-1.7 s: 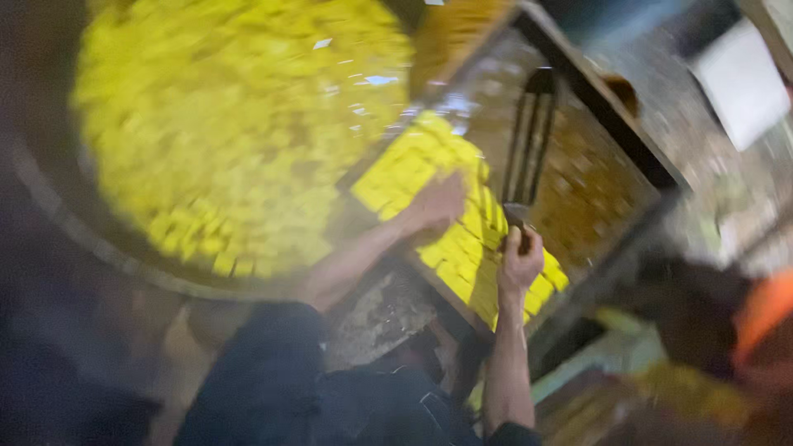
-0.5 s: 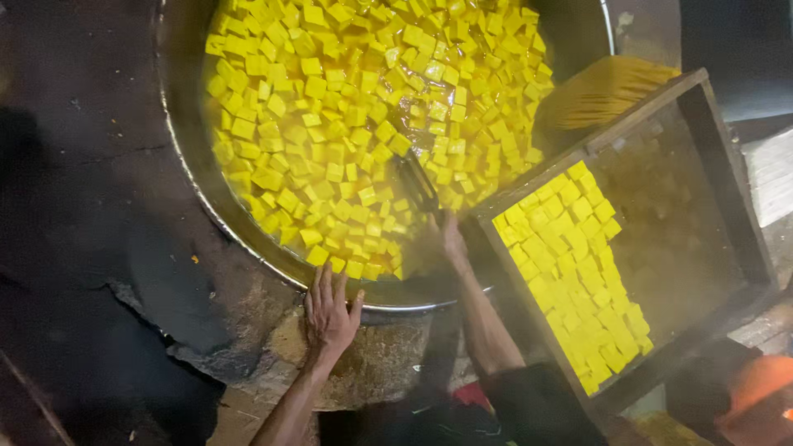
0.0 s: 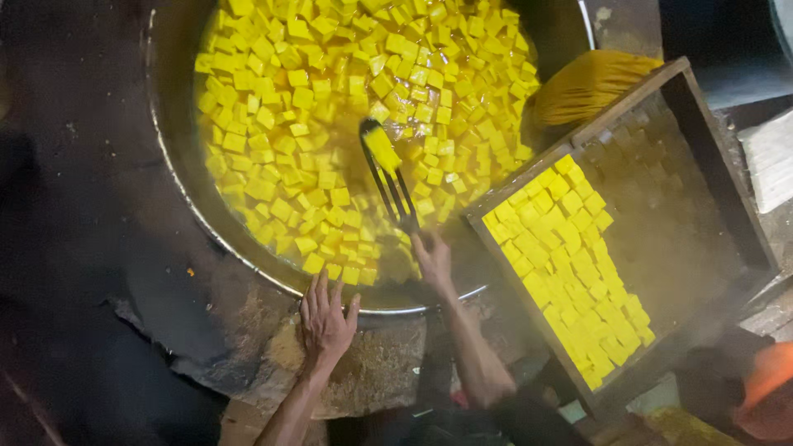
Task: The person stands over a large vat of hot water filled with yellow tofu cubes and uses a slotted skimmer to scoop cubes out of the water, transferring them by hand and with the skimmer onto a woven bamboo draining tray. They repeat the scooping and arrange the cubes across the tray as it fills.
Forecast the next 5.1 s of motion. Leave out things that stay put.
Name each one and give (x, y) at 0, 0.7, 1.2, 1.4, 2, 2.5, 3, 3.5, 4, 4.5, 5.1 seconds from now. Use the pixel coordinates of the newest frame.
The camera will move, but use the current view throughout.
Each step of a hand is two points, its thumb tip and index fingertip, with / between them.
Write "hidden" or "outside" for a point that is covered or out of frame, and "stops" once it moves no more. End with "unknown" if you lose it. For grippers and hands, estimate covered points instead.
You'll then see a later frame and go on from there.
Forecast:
black slotted skimmer: (394, 190) (422, 176) (397, 190) (401, 180) (405, 165) (455, 146) (621, 285) (604, 293) (664, 379) (594, 275) (395, 209)
scoop of yellow tofu cubes: hidden hidden hidden hidden (404, 134) (463, 91) (617, 255) (576, 273) hidden hidden hidden
left hand: (356, 297)/(338, 275) (352, 301)/(335, 279) (352, 298)/(336, 278) (352, 299)/(336, 275) (350, 299)/(334, 280) (327, 298)/(308, 273) (453, 239)/(454, 223) (583, 224)/(586, 209) (624, 334)/(645, 316) (445, 294)/(437, 276) (341, 299)/(317, 276)
right hand: (410, 233)/(414, 231) (423, 189)/(447, 178) (410, 214)/(418, 216) (410, 202)/(416, 207) (409, 187)/(417, 192) (466, 212)/(465, 206) (631, 333)/(636, 330) (616, 344)/(630, 341) outside (576, 335)/(570, 324) (407, 233)/(411, 238)

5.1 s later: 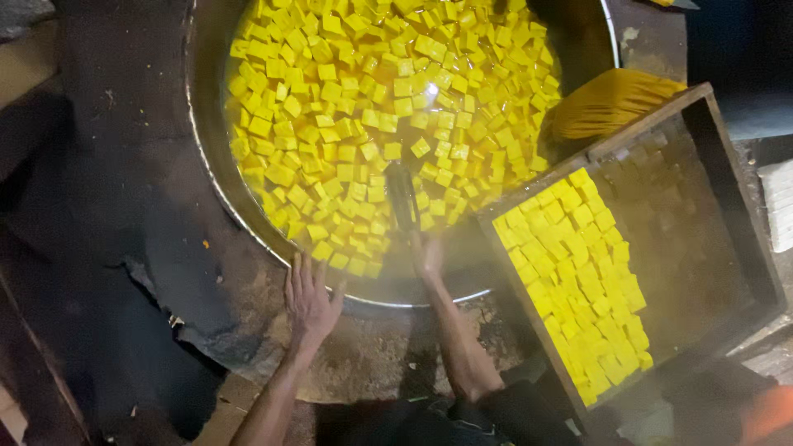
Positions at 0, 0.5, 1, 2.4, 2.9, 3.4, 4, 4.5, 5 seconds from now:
black slotted skimmer: (403, 202) (391, 158) (401, 121) (488, 195) (647, 356) (679, 360) outside (567, 283) (412, 207)
scoop of yellow tofu cubes: hidden hidden (394, 89) (485, 156) (655, 341) (632, 341) hidden hidden hidden
left hand: (340, 282)/(318, 257) (340, 284)/(319, 259) (337, 285)/(317, 260) (305, 277)/(288, 254) (386, 273)/(384, 258) (628, 328)/(648, 309) (593, 260)/(599, 243) outside (363, 339)/(357, 310)
right hand: (412, 227)/(415, 232) (398, 194)/(400, 205) (399, 147)/(409, 154) (493, 265)/(495, 256) (655, 403)/(662, 399) (665, 410)/(671, 410) outside (546, 352)/(543, 339) (426, 240)/(431, 243)

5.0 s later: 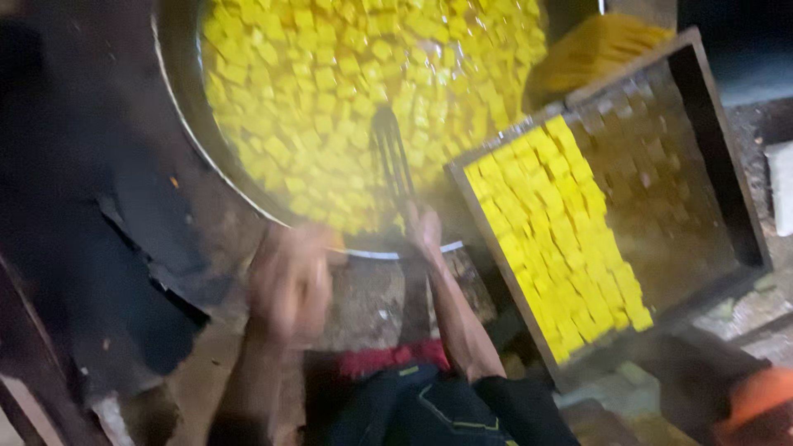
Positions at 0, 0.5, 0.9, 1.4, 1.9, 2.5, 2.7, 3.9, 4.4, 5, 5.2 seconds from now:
black slotted skimmer: (395, 167) (375, 89) (397, 155) (394, 133) (438, 83) (603, 188) (601, 190) (398, 151) (393, 108) (396, 129) (396, 145)
scoop of yellow tofu cubes: hidden (370, 51) (400, 151) (403, 115) (448, 56) (601, 163) (589, 155) hidden hidden hidden hidden
left hand: (323, 273)/(317, 243) (319, 234)/(294, 211) (318, 231)/(293, 208) (314, 233)/(287, 211) (308, 227)/(282, 194) (402, 162)/(399, 137) (473, 139)/(480, 117) (308, 195)/(284, 170) (322, 227)/(302, 205) (324, 234)/(304, 209) (324, 237)/(303, 212)
right hand: (408, 200)/(414, 205) (384, 129)/(385, 143) (402, 198)/(405, 206) (381, 159)/(379, 171) (420, 141)/(423, 143) (613, 233)/(613, 239) (608, 230)/(616, 232) (424, 194)/(428, 198) (402, 123)/(408, 125) (405, 171)/(406, 183) (408, 187)/(411, 197)

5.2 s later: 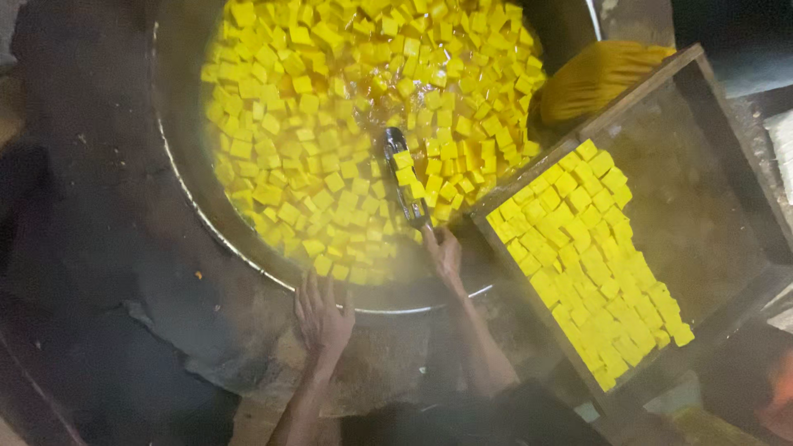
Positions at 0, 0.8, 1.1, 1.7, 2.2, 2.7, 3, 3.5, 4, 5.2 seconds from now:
black slotted skimmer: (408, 187) (408, 134) (572, 204) (650, 260) (662, 280) (635, 212) (418, 220) (391, 189) (394, 175) (413, 181)
scoop of yellow tofu cubes: (408, 175) (406, 97) (565, 163) (636, 242) (636, 242) hidden hidden hidden hidden hidden
left hand: (350, 294)/(325, 272) (334, 291)/(307, 274) (323, 282)/(302, 261) (589, 212)/(599, 192) (598, 247)/(618, 229) (338, 285)/(322, 270) (359, 293)/(343, 273) (366, 300)/(346, 279) stops
right hand: (426, 228)/(429, 236) (426, 202)/(423, 199) (580, 267)/(578, 263) (651, 311)/(666, 311) (663, 334)/(680, 336) (612, 289)/(617, 282) (451, 254)/(457, 258) (391, 206)/(401, 211) (399, 201)/(405, 208) (410, 217)/(413, 214)

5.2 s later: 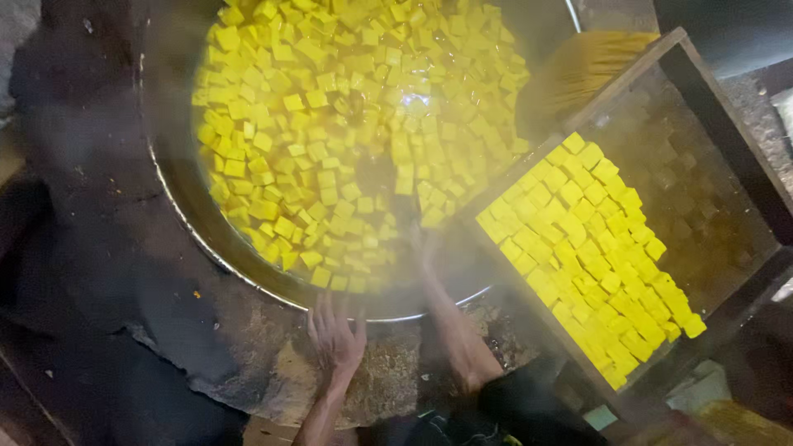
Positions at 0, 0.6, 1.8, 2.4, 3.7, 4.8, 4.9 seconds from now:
black slotted skimmer: (405, 186) (551, 223) (651, 349) (701, 389) (398, 209) (381, 184) (394, 200)
wood-framed woven bamboo tray: (638, 221) (638, 221) (611, 229) (607, 246) (606, 266) stops
scoop of yellow tofu cubes: (403, 159) (550, 174) hidden hidden hidden hidden hidden
left hand: (362, 311)/(342, 291) (335, 306)/(319, 300) (518, 166)/(483, 155) (481, 231)/(458, 219) (326, 275)/(290, 255) (335, 292)/(309, 279) (334, 290)/(309, 276)
right hand: (404, 222)/(408, 219) (570, 292)/(565, 284) (627, 369)/(623, 361) (647, 405)/(640, 397) (431, 265)/(430, 270) (396, 233)/(399, 239) (402, 231)/(406, 239)

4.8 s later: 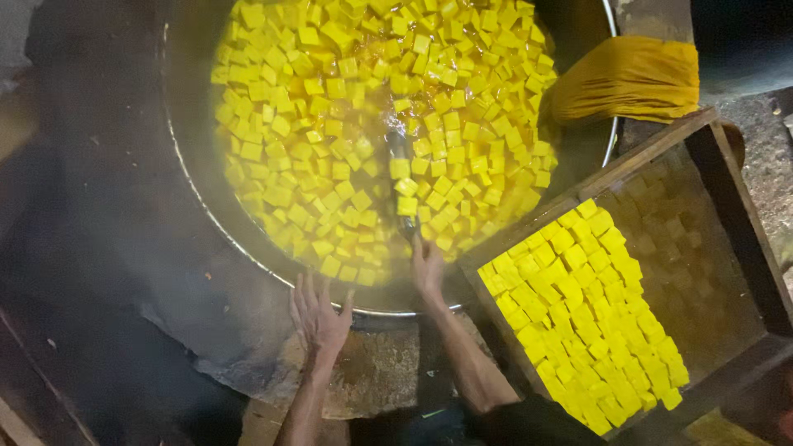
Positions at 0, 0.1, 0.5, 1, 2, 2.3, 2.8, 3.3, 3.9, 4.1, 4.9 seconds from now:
black slotted skimmer: (404, 186) (415, 203) (410, 134) (559, 216) (685, 261) (737, 279) (397, 225) (399, 209) (351, 138) (380, 137) (653, 296)
scoop of yellow tofu cubes: (404, 187) (417, 193) (412, 113) (557, 185) hidden hidden hidden hidden hidden hidden hidden
scoop of yellow tofu cubes: hidden hidden hidden hidden hidden hidden hidden hidden (343, 116) (364, 103) (617, 274)
left hand: (349, 294)/(323, 278) (349, 292)/(324, 275) (343, 294)/(319, 279) (321, 291)/(305, 278) (637, 251)/(656, 230) (612, 254)/(615, 229) (331, 283)/(302, 259) (344, 291)/(315, 268) (341, 291)/(317, 268) (335, 293)/(312, 272) (448, 275)/(448, 259)
right hand: (416, 238)/(417, 243) (421, 236)/(424, 244) (407, 170)/(412, 174) (580, 282)/(576, 273) (665, 320)/(677, 319) (690, 336)/(684, 331) (420, 267)/(421, 275) (405, 229)/(416, 235) (367, 180)/(375, 179) (405, 205)/(409, 205) (651, 347)/(662, 349)

